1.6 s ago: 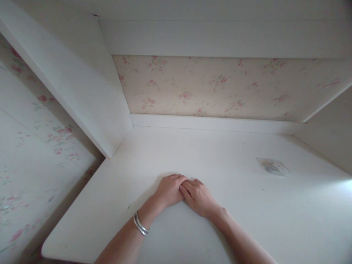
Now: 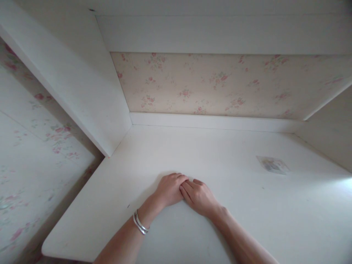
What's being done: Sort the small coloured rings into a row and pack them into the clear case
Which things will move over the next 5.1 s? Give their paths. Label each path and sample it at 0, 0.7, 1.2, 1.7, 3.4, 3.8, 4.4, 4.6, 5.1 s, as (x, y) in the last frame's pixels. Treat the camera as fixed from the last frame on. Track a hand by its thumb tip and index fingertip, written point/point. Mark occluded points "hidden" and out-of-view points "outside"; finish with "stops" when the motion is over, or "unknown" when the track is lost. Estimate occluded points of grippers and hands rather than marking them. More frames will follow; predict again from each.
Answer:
clear plastic case: (273, 165) (273, 165) (273, 165) (273, 165) hidden hidden (183, 170) (188, 171) (213, 165)
small clear inner tray: (274, 166) (274, 166) (274, 166) (274, 166) hidden hidden (180, 169) (184, 170) (174, 160)
bunch of small coloured rings: (273, 166) (273, 166) (273, 166) (273, 166) hidden hidden (180, 169) (184, 171) (171, 162)
left hand: (182, 188)/(189, 183) (182, 189)/(190, 183) (182, 189)/(190, 183) (181, 189)/(189, 183) (189, 188)/(188, 183) (189, 187)/(187, 173) (188, 179)/(179, 160) (195, 182)/(186, 162) (176, 168)/(169, 152)
right hand: (182, 189)/(182, 192) (183, 189)/(182, 192) (183, 188)/(182, 192) (183, 188)/(182, 192) (264, 159)/(276, 155) unknown

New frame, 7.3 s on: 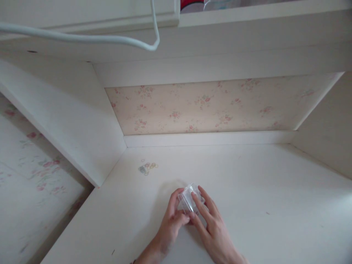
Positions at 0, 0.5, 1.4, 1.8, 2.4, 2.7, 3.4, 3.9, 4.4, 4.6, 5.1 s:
clear plastic case: (192, 198) (190, 198) (189, 199) (190, 201) (190, 204) (191, 203) (196, 208) (195, 208) (197, 200) (199, 202) (195, 219)
small clear inner tray: (185, 201) (186, 198) (186, 199) (187, 202) (187, 204) (188, 203) (191, 208) (189, 209) (189, 196) (193, 198) (192, 218)
left hand: (189, 213)/(185, 191) (187, 204)/(182, 190) (190, 202)/(182, 189) (192, 206)/(184, 191) (191, 203)/(186, 192) (190, 202)/(185, 191) (194, 212)/(188, 192) (183, 196)/(186, 194) (188, 202)/(191, 216) (191, 203)/(193, 212) (188, 196)/(192, 217)
right hand: (193, 215)/(192, 195) (191, 216)/(192, 195) (199, 200)/(193, 192) (199, 199)/(195, 190) (200, 200)/(196, 191) (199, 200)/(196, 192) (203, 198)/(197, 196) (199, 202)/(196, 194) (203, 199)/(202, 192) (206, 196)/(204, 198) (204, 205)/(197, 207)

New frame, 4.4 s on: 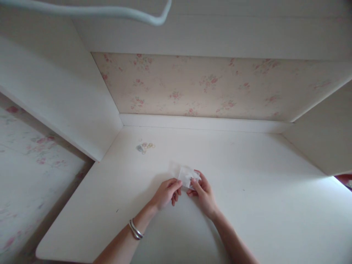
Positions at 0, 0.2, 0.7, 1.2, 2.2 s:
clear plastic case: (189, 178) (193, 179) (193, 192) (191, 195) (175, 190)
small clear inner tray: (183, 175) (188, 176) (190, 190) (189, 194) (173, 190)
left hand: (181, 181)/(182, 190) (184, 182)/(184, 187) (182, 176)/(183, 191) (181, 177)/(181, 191) (174, 178)/(178, 189)
right hand: (194, 179)/(194, 172) (197, 176)/(195, 177) (194, 183)/(188, 183) stops

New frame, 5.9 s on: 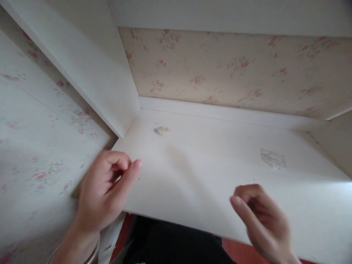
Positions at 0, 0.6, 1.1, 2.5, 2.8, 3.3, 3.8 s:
bunch of small coloured rings: (161, 130) (161, 130) (162, 129) (196, 143) (192, 144) stops
left hand: (140, 162)/(131, 166) (158, 138)/(157, 147) (160, 135)/(159, 136) (196, 143)/(196, 139) (176, 150)/(177, 157) (173, 158)/(172, 166) (172, 159)/(172, 167)
right hand: (227, 195)/(230, 208) (225, 184)/(222, 198) (219, 185)/(215, 180) (218, 184)/(212, 181) (224, 181)/(211, 183) (201, 167)/(200, 159) (185, 154)/(184, 153)

